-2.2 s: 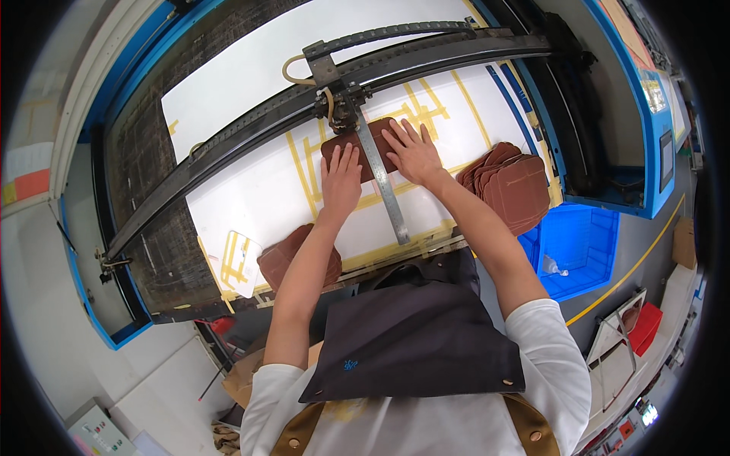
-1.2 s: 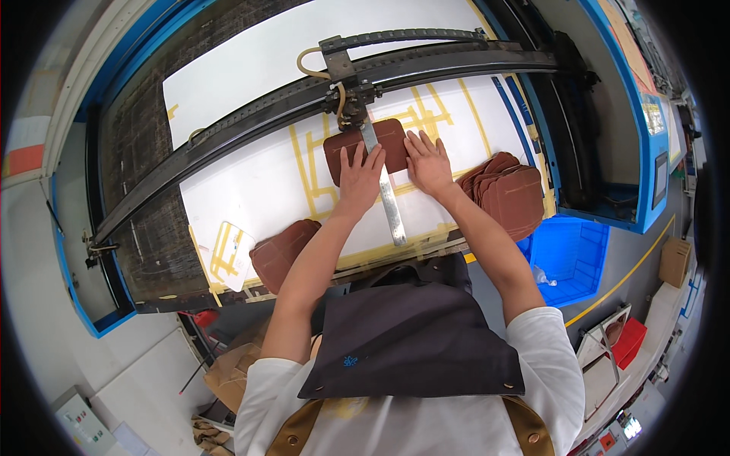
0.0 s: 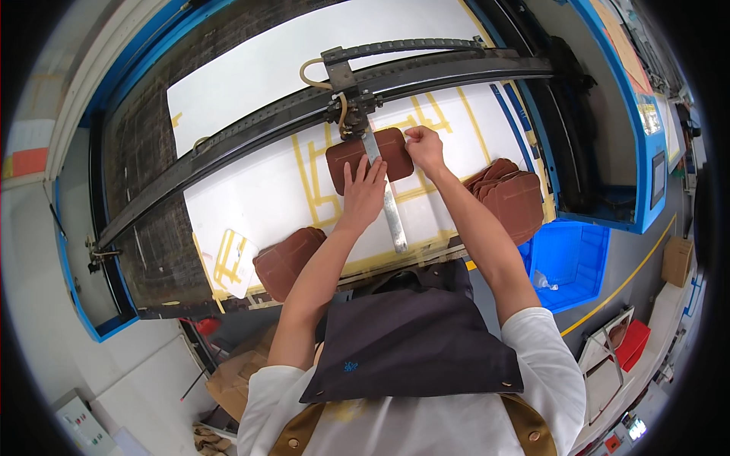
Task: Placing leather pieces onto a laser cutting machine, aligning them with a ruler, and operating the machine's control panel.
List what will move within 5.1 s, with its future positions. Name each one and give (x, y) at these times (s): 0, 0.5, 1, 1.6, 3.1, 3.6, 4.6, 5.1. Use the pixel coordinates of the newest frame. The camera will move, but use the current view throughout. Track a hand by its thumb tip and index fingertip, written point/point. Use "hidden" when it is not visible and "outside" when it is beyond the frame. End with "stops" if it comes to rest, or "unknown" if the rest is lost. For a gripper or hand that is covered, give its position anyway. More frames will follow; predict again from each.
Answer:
steel ruler: (384, 187) (384, 187) (384, 187) (384, 187) (380, 181) (437, 177) (429, 164) (429, 164)
left hand: (381, 184)/(382, 163) (383, 182)/(384, 162) (382, 184)/(380, 163) (384, 187)/(378, 164) (385, 235)/(386, 218) stops
right hand: (408, 143)/(408, 134) (398, 145)/(405, 138) (399, 147)/(408, 143) (391, 152)/(396, 130) (391, 209)/(396, 207) (445, 217)/(452, 199) (671, 197)/(670, 190) (407, 226)/(409, 226)

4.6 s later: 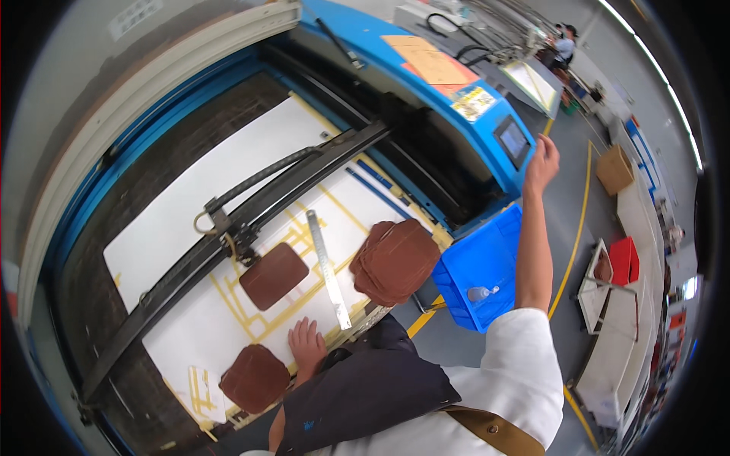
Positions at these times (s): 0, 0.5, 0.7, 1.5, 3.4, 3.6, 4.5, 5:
right hand: (538, 142)/(535, 138) (326, 316)/(330, 315) (324, 312)/(330, 312) (325, 306)/(331, 307) stops

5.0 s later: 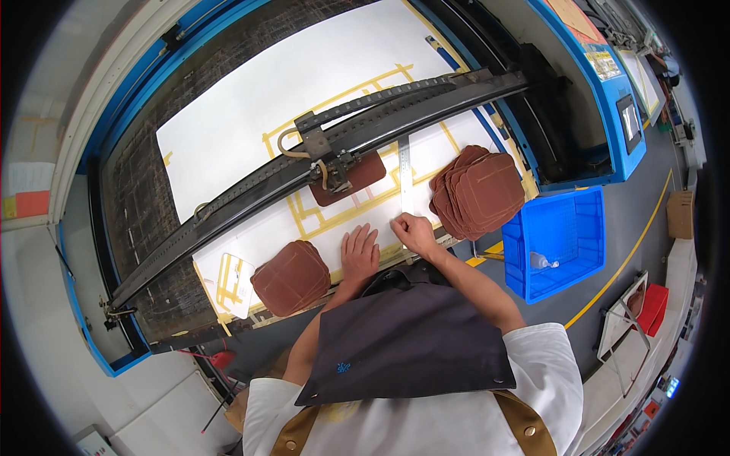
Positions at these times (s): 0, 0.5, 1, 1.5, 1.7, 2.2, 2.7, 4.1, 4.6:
brown leather piece: (347, 178) (347, 178) (347, 178) (347, 178) (347, 178) (347, 178) (340, 169) (284, 278) (284, 278)
right hand: (392, 223)/(398, 225) (392, 223)/(398, 225) (392, 221)/(398, 223) (393, 221)/(399, 223) (393, 221)/(399, 223) (394, 220)/(400, 221) (397, 209)/(395, 213) (506, 178)/(509, 173) (520, 191)/(525, 183)

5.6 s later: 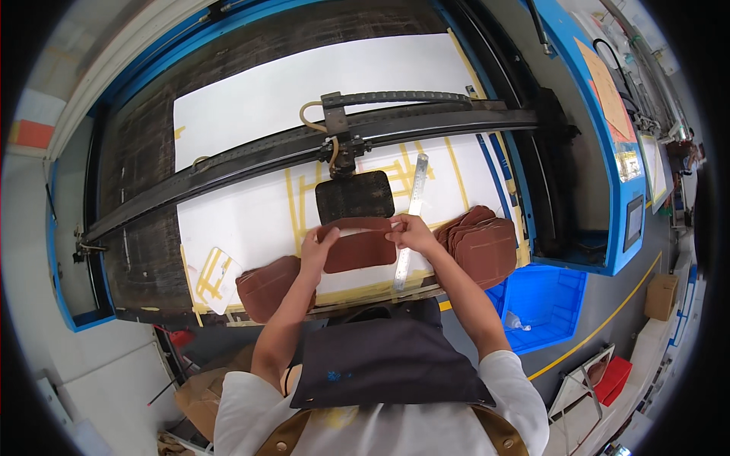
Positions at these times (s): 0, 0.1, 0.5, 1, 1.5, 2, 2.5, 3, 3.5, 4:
brown leather piece: (359, 244) (355, 246) (356, 208) (356, 199) stops
left hand: (336, 236)/(327, 227) (334, 243)/(326, 234) (327, 216)/(316, 201) (326, 209)/(315, 194) (331, 212)/(321, 197) (361, 210)/(346, 184) (357, 208)/(347, 180) (357, 221)/(346, 193) (358, 232)/(350, 207) (357, 257)/(344, 234)
right hand: (388, 239)/(387, 226) (383, 240)/(386, 227) (385, 201)/(388, 187) (388, 199)/(389, 184) (389, 199)/(390, 184) (361, 196)/(361, 174) unknown

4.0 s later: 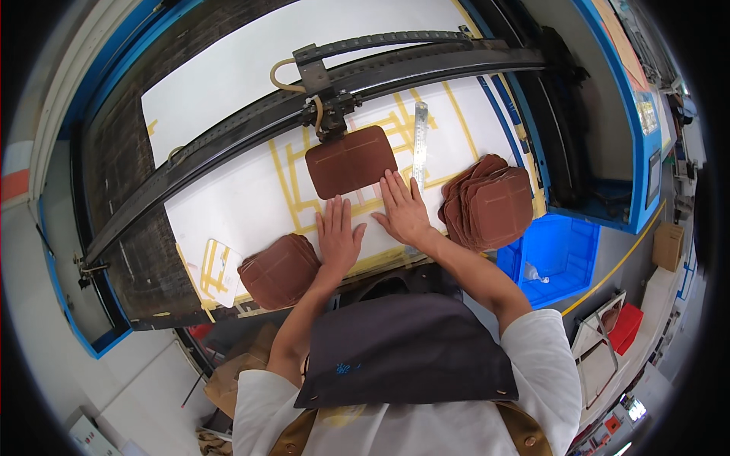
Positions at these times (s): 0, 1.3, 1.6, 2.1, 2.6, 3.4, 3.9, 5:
left hand: (363, 224)/(345, 201) (370, 212)/(357, 184) (366, 184)/(362, 158) (355, 199)/(342, 172) (351, 240)/(329, 217) (367, 255)/(363, 235) stops
right hand: (376, 214)/(385, 179) (374, 211)/(366, 184) (375, 205)/(369, 181) (374, 192)/(377, 162) (622, 201)/(627, 195) (659, 188)/(656, 188) (662, 189)/(664, 181) (661, 187)/(666, 180)

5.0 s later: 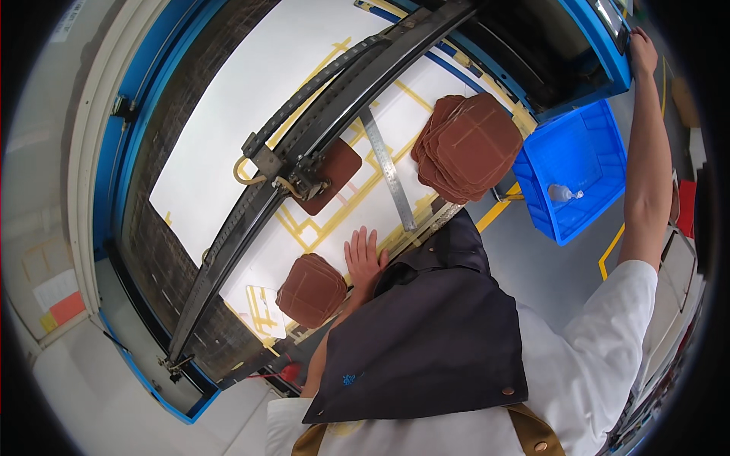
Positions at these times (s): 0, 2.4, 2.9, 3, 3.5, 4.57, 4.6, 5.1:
brown leather piece: (479, 144) (479, 144) (479, 144) (479, 144) (479, 144) (482, 135) (475, 141) (410, 229)
left hand: (383, 249)/(373, 232) (385, 248)/(374, 231) (385, 250)/(373, 232) (385, 249)/(374, 232) (387, 248)/(376, 230) (393, 245)/(383, 229) (400, 243)/(391, 228) (410, 241)/(410, 230)
right hand: (633, 29)/(633, 21) (631, 26)/(631, 19) (632, 98)/(637, 87) (528, 138)/(525, 125) (462, 169)/(463, 142) (478, 157)/(482, 153) (467, 169)/(472, 166) (435, 214)/(421, 174)

